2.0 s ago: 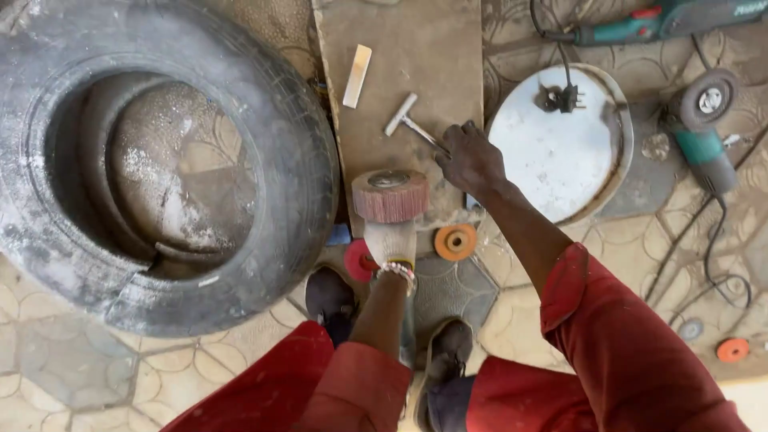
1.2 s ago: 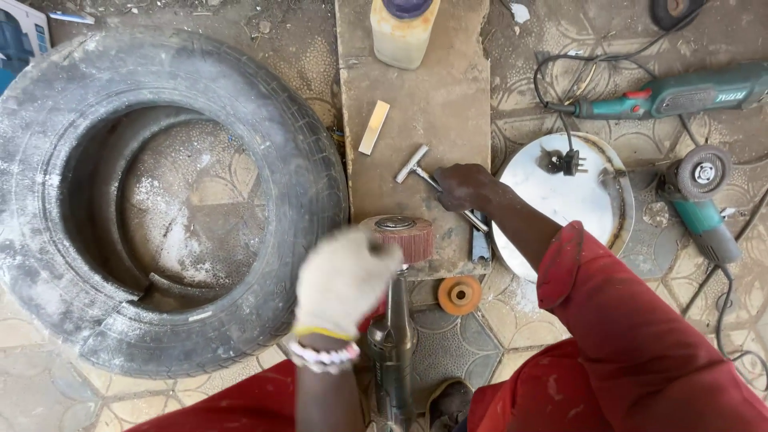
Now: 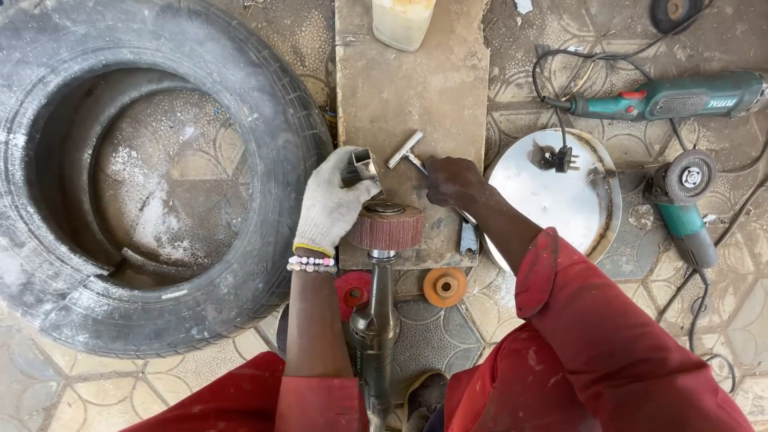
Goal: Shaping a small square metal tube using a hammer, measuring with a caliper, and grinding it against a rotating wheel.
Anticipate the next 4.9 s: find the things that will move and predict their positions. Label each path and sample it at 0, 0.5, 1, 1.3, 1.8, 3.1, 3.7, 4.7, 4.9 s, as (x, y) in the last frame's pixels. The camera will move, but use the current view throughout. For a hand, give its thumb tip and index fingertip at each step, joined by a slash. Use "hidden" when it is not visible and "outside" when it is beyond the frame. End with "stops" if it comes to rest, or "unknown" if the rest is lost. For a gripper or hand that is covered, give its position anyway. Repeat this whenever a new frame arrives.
small metal hammer: (424, 169) (421, 169) (420, 170) (438, 151) (430, 161) (427, 178) (439, 168) (422, 196) (436, 177)
small square metal tube: (365, 167) (379, 164) (384, 164) (383, 171) (374, 176) (378, 186) stops
left hand: (376, 187)/(374, 158) (379, 190)/(393, 165) (379, 194)/(395, 173) (379, 195)/(393, 174) (371, 191)/(381, 168) (373, 193)/(385, 170) (371, 196)/(383, 174) stops
right hand: (431, 189)/(434, 176) (429, 193)/(432, 181) (427, 190)/(433, 180) (444, 163)/(444, 147) (447, 158)/(439, 182) (446, 189)/(438, 202) (449, 189)/(440, 197) (439, 205)/(438, 213) (443, 201)/(438, 204)

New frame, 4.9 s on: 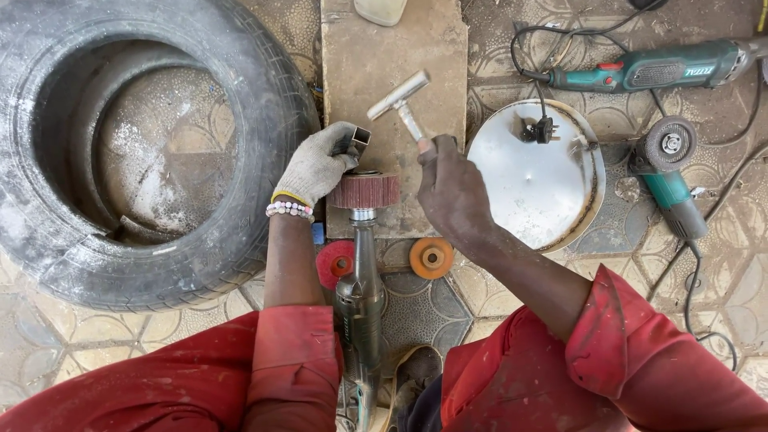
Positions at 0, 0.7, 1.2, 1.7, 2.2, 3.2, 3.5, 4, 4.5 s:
small metal hammer: (418, 134) (405, 148) (404, 153) (401, 149) (409, 136) (404, 144) (410, 138) (401, 156) (462, 94)
small square metal tube: (359, 140) (357, 143) (357, 142) (357, 141) (358, 141) (354, 143) (355, 141) (356, 147) (342, 125)
left hand: (355, 162)/(366, 140) (356, 161)/(367, 140) (355, 160)/(365, 139) (356, 161)/(365, 140) (354, 161)/(363, 141) (353, 162)/(363, 142) (352, 162)/(362, 143) (350, 163)/(359, 144) (343, 148)/(347, 124)
right hand: (424, 156)/(422, 164) (415, 160)/(418, 173) (418, 163)/(418, 172) (412, 157)/(414, 173) (416, 160)/(417, 166) (413, 157)/(417, 171) (412, 152)/(416, 168) (409, 164)/(413, 180) (466, 105)/(448, 121)

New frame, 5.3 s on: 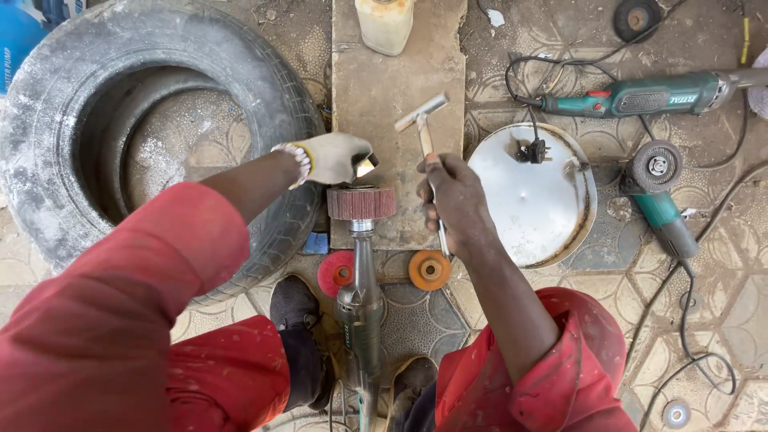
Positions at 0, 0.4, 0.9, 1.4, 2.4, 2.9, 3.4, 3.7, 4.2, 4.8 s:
small metal hammer: (427, 146) (420, 182) (414, 172) (411, 169) (401, 174) (401, 171) (412, 175) (410, 177) (438, 183) (399, 181)
left hand: (347, 176)/(367, 162) (348, 175)/(355, 166) (353, 174)/(360, 162) (351, 175)/(364, 161) (351, 174)/(363, 164) (353, 172)/(360, 158) (353, 175)/(361, 160) (350, 169)/(356, 159) (343, 180)/(351, 168) (351, 174)/(363, 163)
right hand: (436, 158)/(420, 169) (425, 195)/(413, 204) (419, 189)/(410, 194) (421, 191)/(404, 195) (409, 200)/(397, 198) (413, 191)/(396, 200) (420, 197)/(404, 206) (419, 193)/(402, 201) (441, 204)/(422, 206) (408, 204)/(398, 206)

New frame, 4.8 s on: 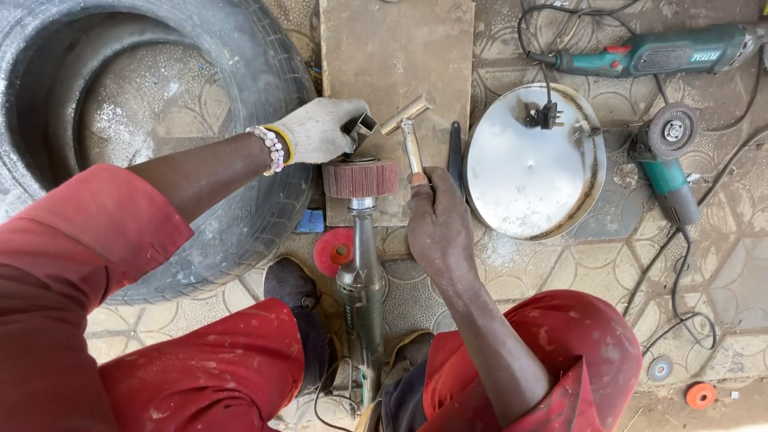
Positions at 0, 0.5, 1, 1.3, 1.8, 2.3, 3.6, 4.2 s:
small metal hammer: (413, 152) (404, 146) (395, 154) (396, 156) (417, 142) (413, 141) (393, 157) (384, 167)
right hand: (424, 179)/(411, 180) (412, 181)/(404, 173) (404, 188)/(400, 176) (408, 189)/(404, 176) (426, 173)/(405, 174) (425, 171)/(406, 170) (412, 186)/(411, 167) (397, 189)/(392, 180)

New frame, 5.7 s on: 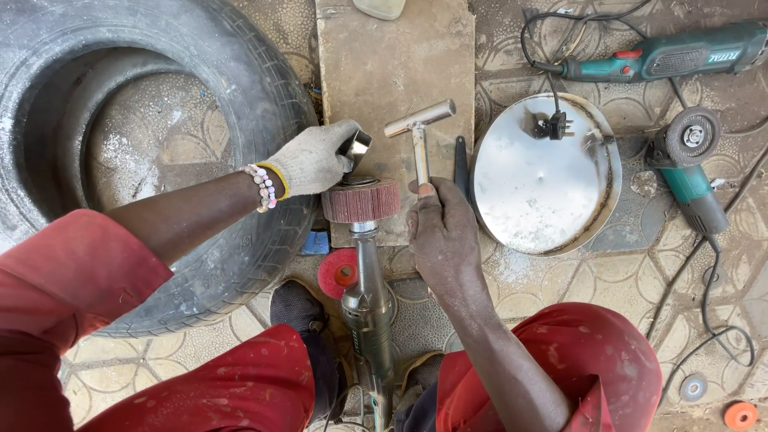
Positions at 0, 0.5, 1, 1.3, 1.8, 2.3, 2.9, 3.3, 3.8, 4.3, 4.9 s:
small metal hammer: (421, 160) (398, 168) (411, 158) (411, 155) (401, 163) (441, 176) (420, 176) (441, 184) (489, 128) (451, 144) (426, 159)
small square metal tube: (358, 146) (354, 147) (357, 150) (356, 152) (358, 153) (353, 139) (351, 126) (385, 144) (378, 148) stops
straight grinder with flap wheel: (368, 288) (368, 288) (368, 288) (368, 288) (368, 288) (367, 290) (377, 286) (388, 288) (381, 287) stops
left hand: (346, 158)/(357, 145) (348, 159)/(355, 147) (350, 160)/(353, 147) (348, 163)/(351, 151) (347, 161)/(351, 149) (339, 151)/(344, 138) (341, 137)/(346, 120) (378, 154)/(387, 136) (371, 158)/(387, 142) (375, 170)/(386, 152) (379, 165)/(383, 151)
right hand: (432, 186)/(410, 183) (412, 202)/(408, 184) (414, 206)/(411, 184) (412, 204)/(410, 181) (406, 206)/(405, 187) (413, 189)/(417, 202) (397, 177)/(407, 196) (427, 182)/(433, 200) (492, 165)/(493, 155) (476, 181)/(461, 169) (452, 197)/(436, 202)

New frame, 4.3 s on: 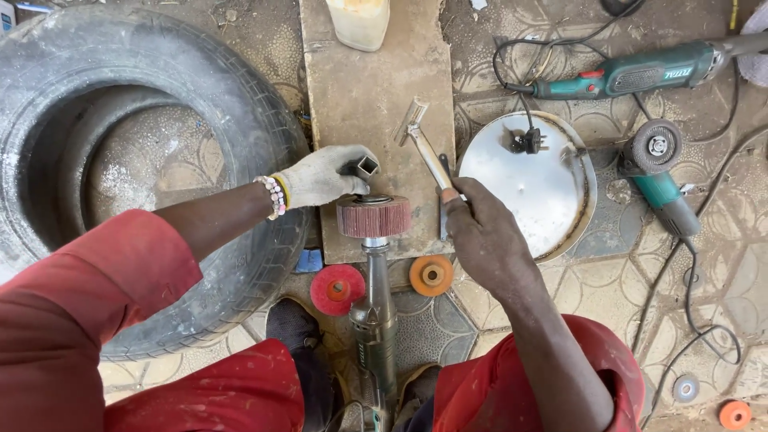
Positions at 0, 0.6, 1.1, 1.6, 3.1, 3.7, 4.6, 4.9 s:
small metal hammer: (432, 162) (410, 176) (398, 184) (399, 197) (411, 168) (416, 180) (411, 186) (436, 207)
right hand: (456, 195)/(443, 185) (435, 210)/(422, 215) (418, 218)/(413, 219) (425, 232)/(422, 222) (436, 204)/(421, 218) (441, 220)/(430, 229) (430, 225)/(429, 239) (451, 245)/(446, 256)

